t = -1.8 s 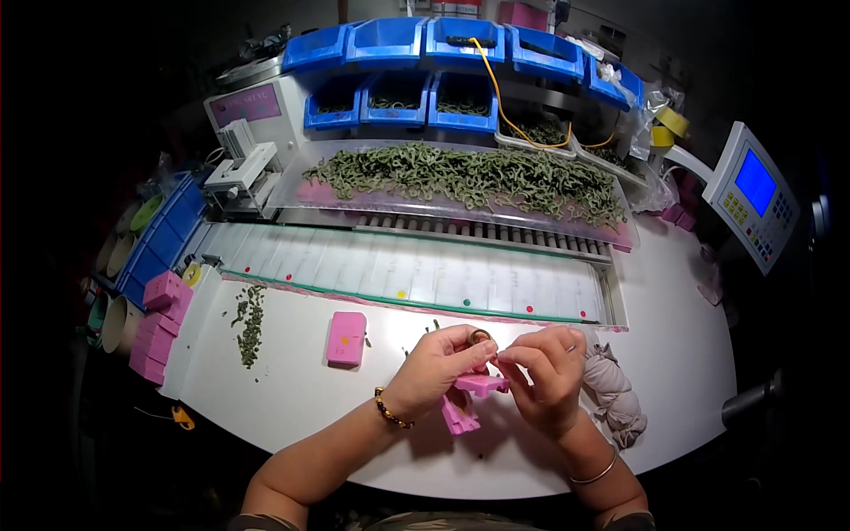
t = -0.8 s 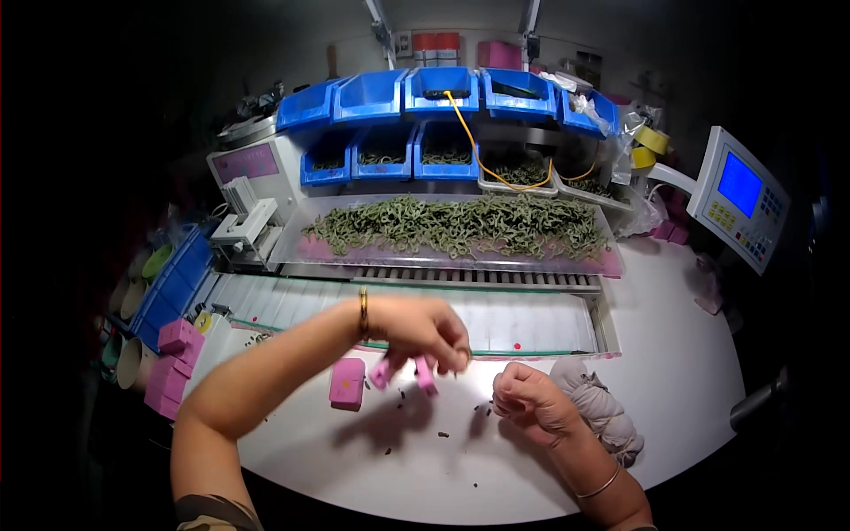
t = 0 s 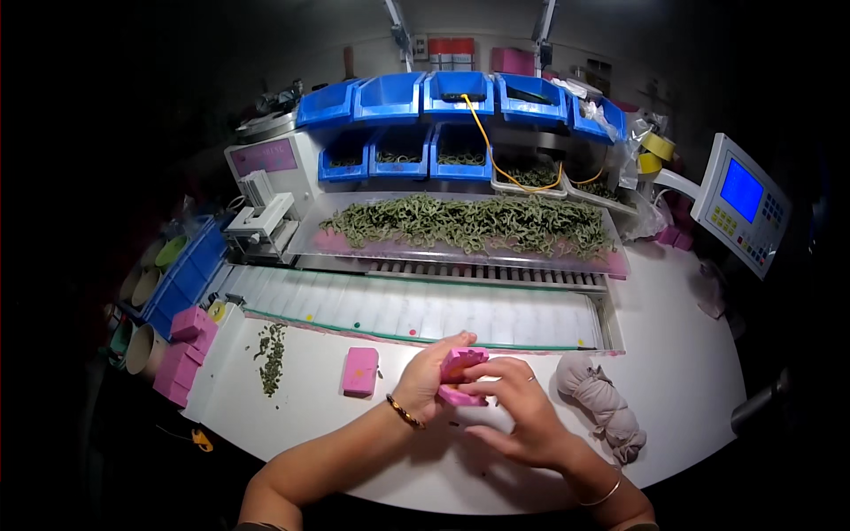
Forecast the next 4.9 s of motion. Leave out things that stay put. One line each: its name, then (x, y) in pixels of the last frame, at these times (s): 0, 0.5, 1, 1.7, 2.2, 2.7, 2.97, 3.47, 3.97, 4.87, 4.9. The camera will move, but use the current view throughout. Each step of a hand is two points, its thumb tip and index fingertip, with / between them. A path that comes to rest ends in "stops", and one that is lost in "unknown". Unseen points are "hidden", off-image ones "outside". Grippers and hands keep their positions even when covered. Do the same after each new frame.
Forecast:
pink rubber mold: (460, 376) (466, 405) (455, 412) (445, 431) (425, 434) (388, 423) (342, 410) (335, 383) (344, 383) (381, 346) (376, 329)
grey cloth powder bag: (600, 404) (600, 404) (600, 404) (561, 393) (512, 395) (515, 390) (451, 443) (495, 414) (534, 413) (598, 407) (598, 407)
left hand: (459, 332)/(472, 338) (450, 347)/(490, 359) (440, 355)/(482, 371) (441, 376)/(480, 385) (445, 375)/(480, 396) (414, 364)/(456, 383) (392, 385)/(433, 352) (344, 360)/(383, 339) (425, 370)/(438, 358) (421, 369)/(413, 335) (410, 349)/(396, 320)
right hand: (478, 425)/(468, 389) (494, 427)/(476, 411) (585, 390)/(603, 345) (559, 420)/(591, 352) (542, 411)/(536, 365) (550, 403)/(543, 364) (492, 463)/(465, 439) (534, 444)/(507, 411) (563, 402)/(553, 361) (501, 378)/(504, 346) (503, 375)/(508, 340)

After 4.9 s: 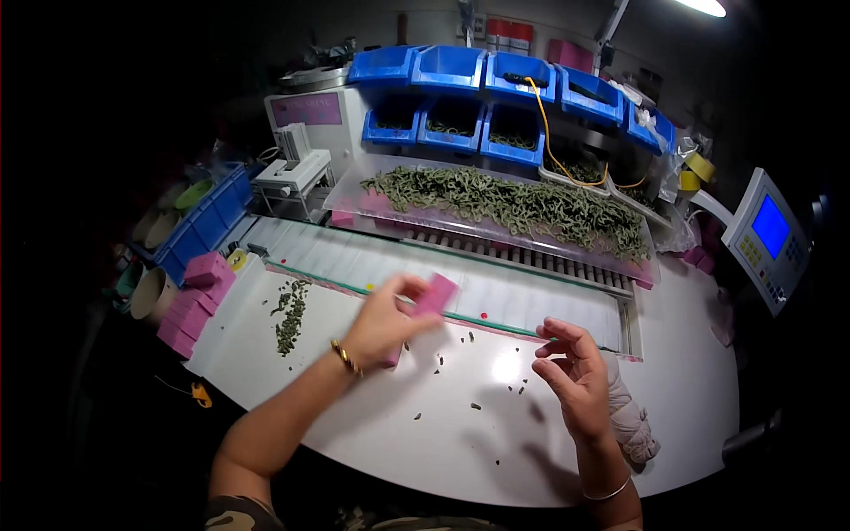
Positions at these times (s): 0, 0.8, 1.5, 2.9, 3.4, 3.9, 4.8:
pink rubber mold: (434, 296) (349, 242) (349, 242) (349, 242) (349, 242) (349, 242) hidden
pink rubber mold: (392, 356) (405, 343) (536, 356) (491, 382) (492, 380) (492, 397) (503, 391)
green wax ring: hidden hidden hidden hidden (486, 397) (528, 360) (503, 361)
left hand: (438, 324)/(426, 292) (416, 363)/(397, 318) (519, 403)/(541, 323) (482, 345)/(487, 352) (476, 346)/(486, 341) (511, 360)/(515, 346) (507, 368)/(507, 362)
right hand: (535, 363)/(544, 328) (521, 376)/(532, 340) (523, 386)/(530, 342) (505, 393)/(532, 339) (495, 401)/(506, 371) (543, 366)/(556, 359) (556, 357)/(541, 380)

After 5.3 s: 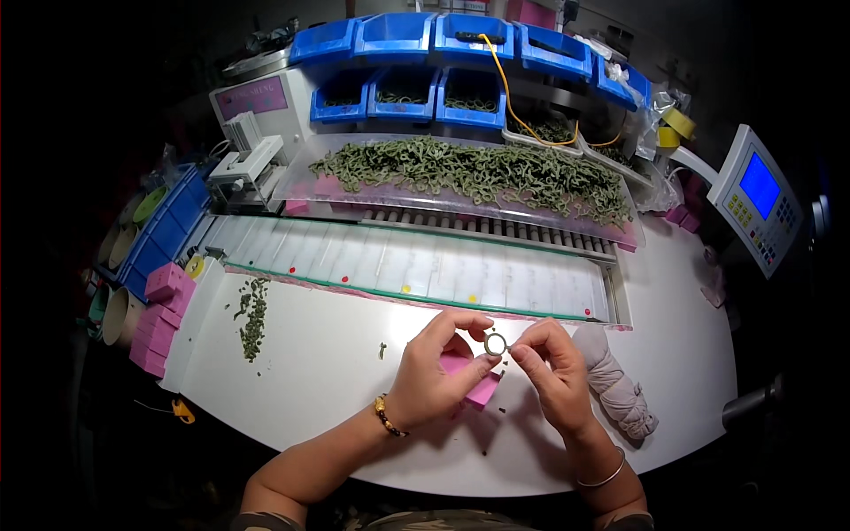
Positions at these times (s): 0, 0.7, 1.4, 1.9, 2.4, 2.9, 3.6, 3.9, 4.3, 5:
pink rubber mold: (475, 385) (465, 398) (468, 398) (475, 385) (472, 381) (471, 181) (488, 334) (460, 344) (462, 366) (456, 368)
grey cloth powder bag: (615, 385) (615, 385) (615, 385) (615, 385) (615, 385) (615, 385) (615, 385) (615, 385) (593, 364) (541, 363)
left hand: (488, 356)/(484, 332) (487, 349)/(486, 344) (490, 357)/(491, 345) (478, 357)/(487, 345) (479, 354)/(484, 344) (493, 142)/(496, 151) (470, 299)/(501, 308) (443, 286)/(497, 324) (452, 302)/(500, 341) (442, 302)/(479, 339)
right hand: (515, 353)/(516, 355) (511, 354)/(512, 355) (514, 354)/(518, 348) (506, 359)/(511, 344) (506, 356)/(512, 343) (522, 346)/(529, 331) (497, 371)/(484, 353) (469, 427)/(447, 403) (591, 391)/(596, 342) (561, 395)/(537, 361)

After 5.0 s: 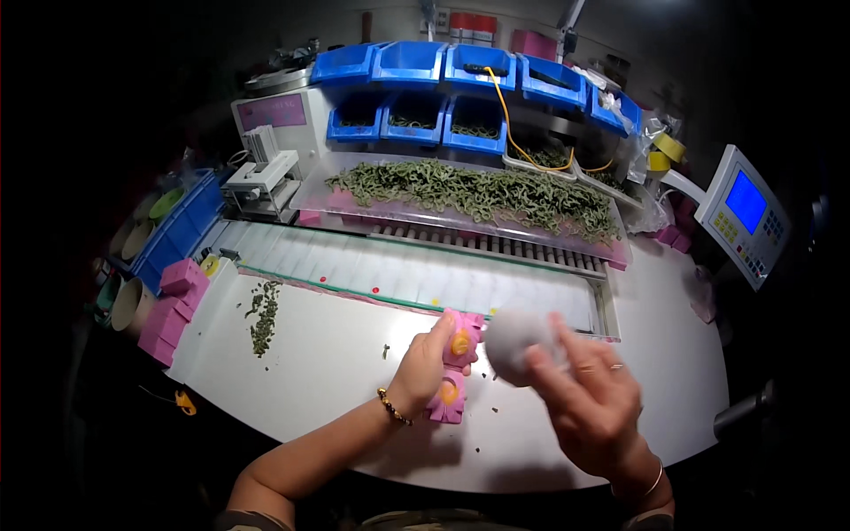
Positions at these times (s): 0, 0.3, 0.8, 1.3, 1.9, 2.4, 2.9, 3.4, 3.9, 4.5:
pink rubber mold: (454, 368) (458, 364) (425, 345) (393, 301) (469, 353) (471, 357) (443, 320) (328, 240) (304, 242) (279, 244)
grey cloth powder bag: (529, 353) (482, 375) (479, 373) (532, 373) (595, 392) stops
left hand: (444, 307)/(476, 343) (444, 309)/(479, 333) (400, 313)/(430, 290) (354, 281)/(391, 282) (458, 349)/(462, 330) (458, 364)/(466, 333) (446, 342)/(432, 315) (331, 248)/(317, 239) (329, 224)/(321, 226) (343, 207)/(340, 201)
right hand: (549, 387)/(525, 352) (515, 404)/(480, 371) (517, 408)/(485, 373) (551, 414)/(521, 376) (484, 383)/(493, 334) (477, 373)/(491, 357) (468, 389)/(486, 329) (494, 466)/(524, 387) (465, 440)/(483, 362) (451, 436)/(458, 358)

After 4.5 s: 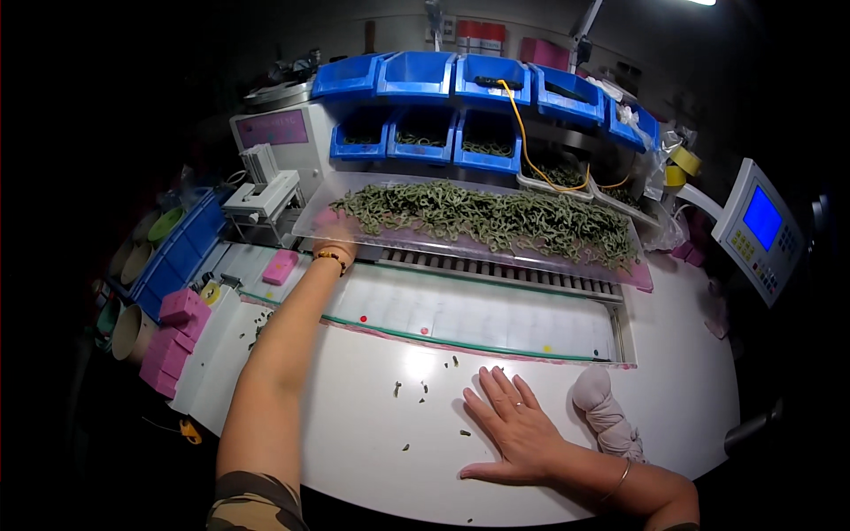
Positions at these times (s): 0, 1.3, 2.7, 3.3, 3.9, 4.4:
pink rubber mold: hidden hidden (636, 275) (627, 275) (647, 316) (572, 412)
left hand: (347, 228)/(343, 220) (427, 469)/(435, 419) (493, 464)/(521, 417) (572, 401)/(590, 360) (521, 422)/(538, 380) (540, 397)/(556, 382)
right hand: (463, 472)/(470, 393) (384, 342)/(375, 326) (640, 318)/(658, 301) (626, 288)/(641, 261) (634, 319)/(648, 311) (534, 435)/(575, 365)

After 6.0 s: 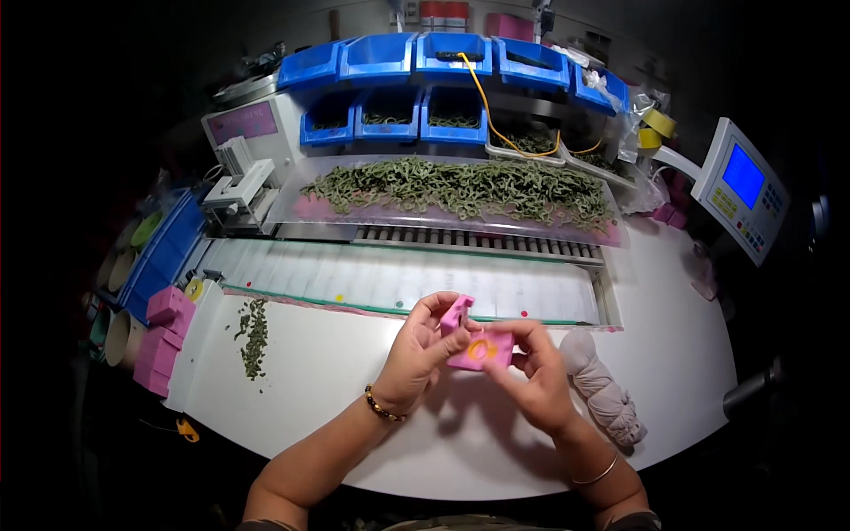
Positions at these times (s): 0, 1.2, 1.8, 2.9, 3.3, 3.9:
pink rubber mold: (475, 341) (444, 368) (464, 407) (468, 389) (467, 385) (461, 376)
green wax ring: hidden (443, 387) (490, 347) (476, 346) (479, 356) (482, 351)
left hand: (473, 336)/(459, 300) (426, 324)/(433, 325) (487, 350)/(488, 345) (481, 358)/(477, 352) (478, 365)/(475, 353) (472, 354)/(472, 343)
right hand: (483, 368)/(489, 328) (459, 397)/(458, 389) (505, 343)/(503, 343) (500, 354)/(512, 363) (491, 360)/(494, 349) (494, 359)/(497, 346)

